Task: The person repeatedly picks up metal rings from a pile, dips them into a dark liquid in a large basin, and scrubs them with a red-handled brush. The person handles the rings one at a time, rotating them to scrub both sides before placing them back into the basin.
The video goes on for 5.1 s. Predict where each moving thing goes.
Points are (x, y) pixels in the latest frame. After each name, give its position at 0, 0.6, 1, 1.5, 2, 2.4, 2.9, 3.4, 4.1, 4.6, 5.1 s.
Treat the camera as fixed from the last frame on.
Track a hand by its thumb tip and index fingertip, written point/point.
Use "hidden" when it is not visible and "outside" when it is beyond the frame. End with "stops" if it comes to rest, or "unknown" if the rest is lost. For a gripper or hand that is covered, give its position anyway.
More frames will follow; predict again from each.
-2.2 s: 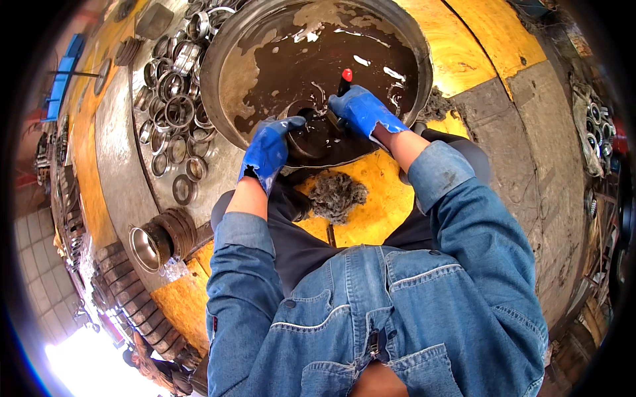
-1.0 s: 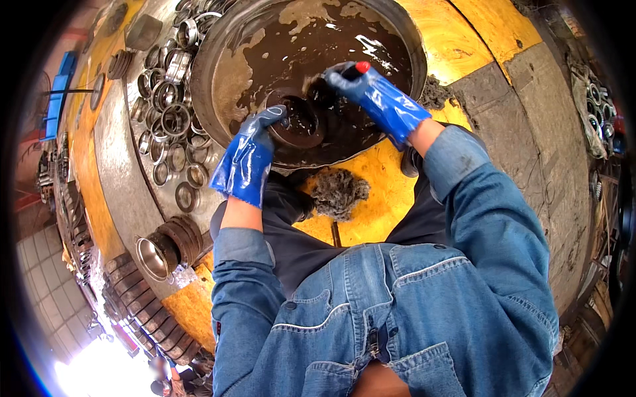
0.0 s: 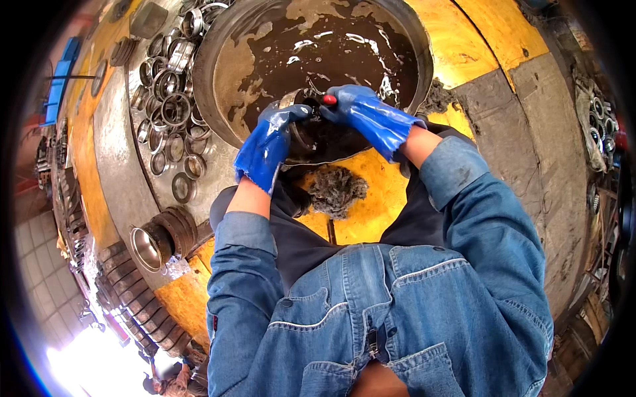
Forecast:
brush with red-tipped black handle: (320, 104) (330, 103) (326, 111) (316, 115) (325, 108) (322, 104) (308, 119) (336, 108) (333, 107) (321, 104) (322, 107)
left hand: (299, 102)/(304, 101) (293, 101)/(292, 109) (293, 104)/(293, 111) (300, 112)/(279, 113) (311, 101)/(305, 105) (296, 114)/(285, 116) (306, 104)/(292, 103) (301, 109)/(291, 113) (292, 114)/(279, 115) (297, 123)/(285, 125) (307, 119)/(301, 124)
right hand: (322, 110)/(325, 102) (325, 90)/(322, 96) (315, 105)/(314, 118) (313, 127)/(318, 124) (316, 120)/(317, 128) (314, 121)/(316, 130) (308, 130)/(315, 126) (324, 108)/(319, 124) (323, 115)/(320, 128) (321, 133)/(316, 136) (321, 111)/(332, 111)

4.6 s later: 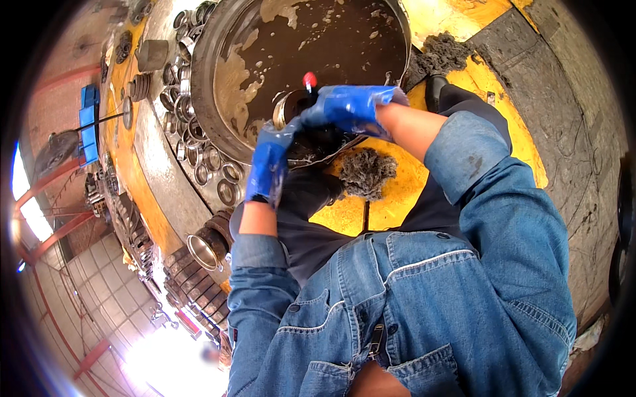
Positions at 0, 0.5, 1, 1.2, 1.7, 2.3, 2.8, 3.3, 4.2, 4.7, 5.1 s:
brush with red-tipped black handle: (311, 98) (322, 97) (362, 85) (366, 82) (364, 81) (371, 83) stops
left hand: (299, 119)/(293, 121) (307, 114)/(307, 118) (300, 113)/(307, 113) (302, 113)/(309, 111) (296, 115)/(304, 111) (293, 119)/(303, 116) (293, 119)/(303, 116) (292, 119)/(302, 117) (286, 121)/(298, 118) stops
right hand: (316, 126)/(316, 129) (320, 101)/(334, 98) (346, 87)/(362, 83) (349, 84)/(366, 80) (349, 87)/(364, 83) stops

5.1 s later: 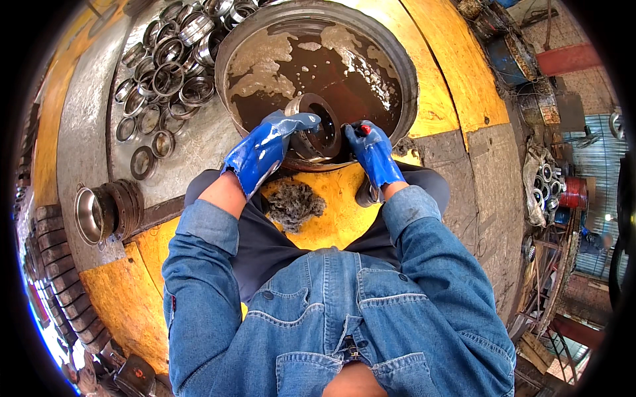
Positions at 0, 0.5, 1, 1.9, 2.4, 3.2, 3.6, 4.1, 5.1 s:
brush with red-tipped black handle: (361, 131) (361, 130) (360, 130) (360, 131) (362, 132) (356, 131) (352, 132) (357, 112) (398, 80)
large wide metal ring: (313, 127) (314, 127) (314, 127) (313, 128) (311, 128) (276, 86) (200, 9) hidden hidden
left hand: (310, 120)/(310, 124) (311, 119)/(312, 123) (311, 120)/(311, 123) (312, 119)/(313, 122) (313, 118)/(320, 121) (274, 67)/(281, 65) (190, 22)/(189, 32) (296, 111)/(283, 106) (363, 137)/(353, 134)
right hand: (347, 128)/(353, 131) (347, 128)/(354, 132) (346, 128)/(354, 131) (346, 129)/(354, 132) (348, 129)/(358, 134) (346, 128)/(355, 132) (344, 129)/(354, 134) (346, 108)/(352, 115) (390, 68)/(385, 75)

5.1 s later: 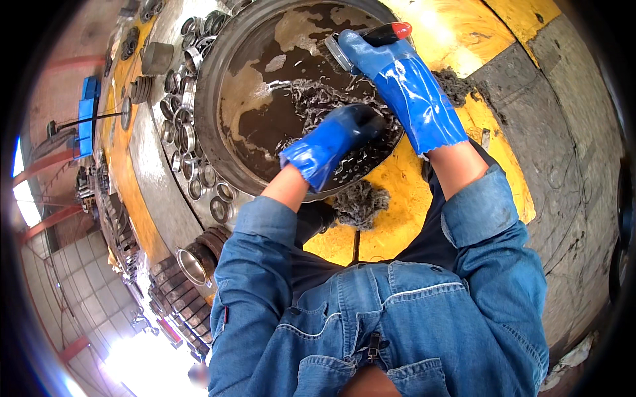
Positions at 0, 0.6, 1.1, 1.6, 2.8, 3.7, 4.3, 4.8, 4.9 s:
brush with red-tipped black handle: (368, 40) (361, 45) (327, 102) (331, 94) (319, 122) (340, 107) (303, 139) (311, 125) (321, 124)
small shiny metal ring: hidden (356, 118) (303, 143) (307, 143) (309, 155) (316, 143) (289, 156) (301, 150) (303, 149)
left hand: (380, 124)/(375, 120) (359, 113)/(360, 115) (315, 155)/(311, 145) (310, 165)/(300, 149) (315, 174)/(305, 156) (322, 153)/(306, 140) (302, 163)/(292, 152) (314, 163)/(307, 147) (317, 164)/(311, 146)
right hand: (341, 37)/(350, 44) (346, 46)/(357, 56) (325, 112)/(336, 106) (316, 103)/(333, 99) (306, 124)/(313, 119) (326, 109)/(341, 115) (290, 151)/(302, 140) (298, 135)/(305, 129) (311, 130)/(323, 125)

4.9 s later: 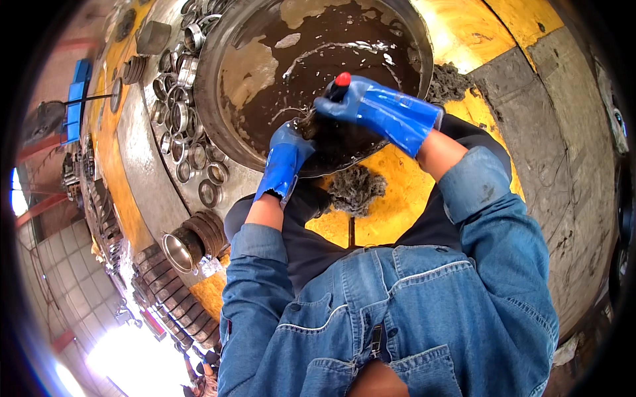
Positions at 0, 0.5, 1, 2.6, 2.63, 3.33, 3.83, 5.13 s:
brush with red-tipped black handle: (329, 100) (334, 92) (343, 88) (312, 96) (300, 111) (328, 92) (340, 77) (329, 99)
right hand: (319, 105)/(329, 102) (320, 96)/(333, 93) (330, 93)/(344, 96) (296, 108)/(310, 105) (296, 111)/(309, 107) (317, 99)/(328, 99) (327, 88)/(338, 87) (315, 107)/(323, 99)

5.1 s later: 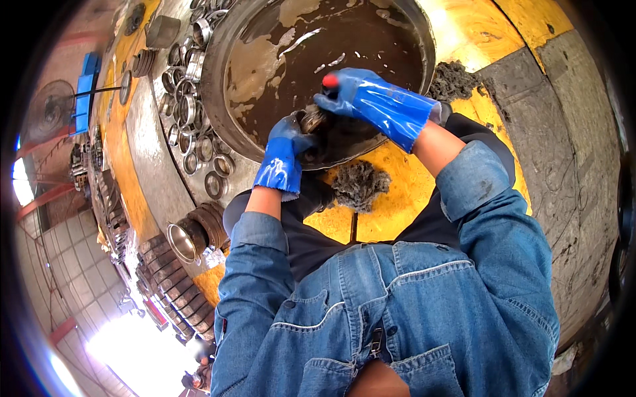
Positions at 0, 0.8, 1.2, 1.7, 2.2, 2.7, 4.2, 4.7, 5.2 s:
brush with red-tipped black handle: (328, 94) (329, 93) (303, 104) (309, 115) (307, 112) (315, 99) (336, 87) (340, 82) (329, 71)
small shiny metal ring: (311, 120) (315, 102) (294, 129) (302, 136) (301, 137) (299, 123) (316, 117) (316, 114) (306, 119)
left hand: (314, 141)/(308, 121) (320, 121)/(314, 102) (307, 140)/(300, 123) (313, 136)/(303, 120) (316, 139)/(307, 119) (315, 141)/(307, 120) (320, 137)/(303, 108) (321, 129)/(306, 105) (309, 135)/(297, 114)
right hand: (314, 103)/(322, 95) (330, 99)/(341, 94) (293, 110)/(305, 107) (301, 117)/(313, 110) (294, 116)/(305, 105) (304, 103)/(316, 100) (324, 90)/(338, 88) (326, 89)/(338, 90) (311, 79)/(329, 85)

